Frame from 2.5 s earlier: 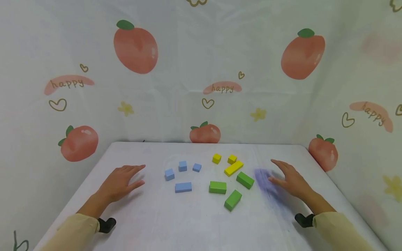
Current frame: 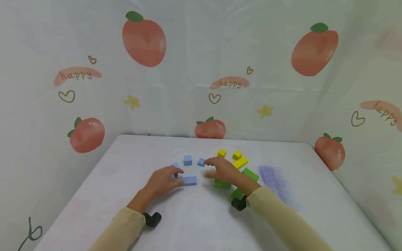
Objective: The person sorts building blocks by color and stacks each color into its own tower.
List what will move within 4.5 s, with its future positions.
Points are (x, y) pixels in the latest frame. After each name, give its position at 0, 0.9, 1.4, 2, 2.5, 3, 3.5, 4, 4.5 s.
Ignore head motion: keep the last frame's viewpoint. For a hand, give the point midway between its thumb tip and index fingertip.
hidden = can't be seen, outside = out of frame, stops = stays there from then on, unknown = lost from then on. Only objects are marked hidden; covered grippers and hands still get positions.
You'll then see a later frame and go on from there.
right hand: (202, 171) (192, 181) (191, 183) (191, 183) (188, 172) (180, 166) (176, 166) stops

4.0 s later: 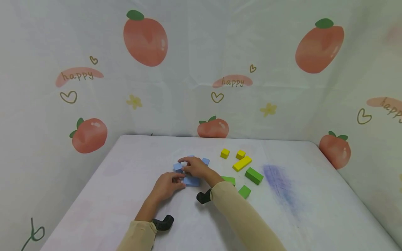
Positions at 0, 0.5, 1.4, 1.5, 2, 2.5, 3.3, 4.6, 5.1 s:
light blue cube: (178, 168) (180, 168) (192, 171) (192, 172) (191, 176) (190, 177) stops
right hand: (178, 166) (180, 168) (192, 171) (192, 173) (192, 175) (189, 177) (191, 165) (190, 160) (191, 161)

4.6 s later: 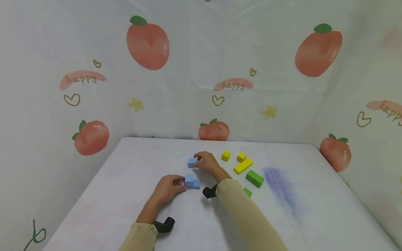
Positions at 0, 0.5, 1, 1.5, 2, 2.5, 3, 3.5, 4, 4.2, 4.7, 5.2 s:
light blue cube: (192, 162) (192, 163) (196, 164) (198, 171) (199, 178) stops
right hand: (191, 162) (192, 164) (195, 164) (198, 172) (198, 178) (197, 180) (197, 180) (197, 181) (197, 179) (199, 173) (204, 164) (204, 164)

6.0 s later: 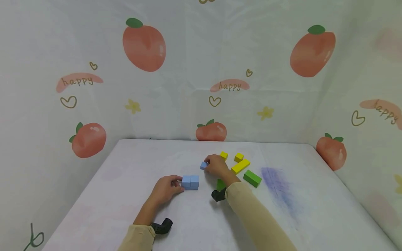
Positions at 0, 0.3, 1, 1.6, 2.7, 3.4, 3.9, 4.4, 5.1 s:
small flat light blue block: (204, 165) (203, 164) (195, 168) (192, 173) (190, 176) stops
right hand: (203, 168) (201, 166) (193, 170) (190, 174) (188, 178) (189, 177) (194, 174) (204, 173) (220, 176)

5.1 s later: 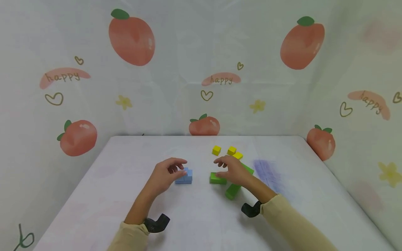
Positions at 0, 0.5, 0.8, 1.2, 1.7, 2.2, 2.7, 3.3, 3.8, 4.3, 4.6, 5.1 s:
left hand: (184, 169) (212, 187) (220, 192) (228, 195) (229, 195) (224, 189) (222, 185) stops
right hand: (213, 170) (225, 179) (229, 182) (233, 187) (236, 187) (233, 186) (232, 185) (231, 185) (231, 185) (224, 172) (221, 173) (221, 174)

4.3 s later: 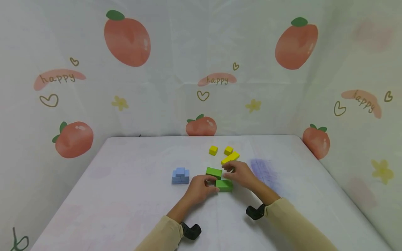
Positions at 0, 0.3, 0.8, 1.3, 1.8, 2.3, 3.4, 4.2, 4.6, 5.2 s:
green rectangular block: (214, 173) (214, 173) (214, 173) (218, 171) (228, 173) (226, 179) stops
right hand: (221, 172) (218, 173) (218, 174) (222, 171) (232, 174) (232, 179) (232, 178) (242, 167) (243, 173) (245, 173)

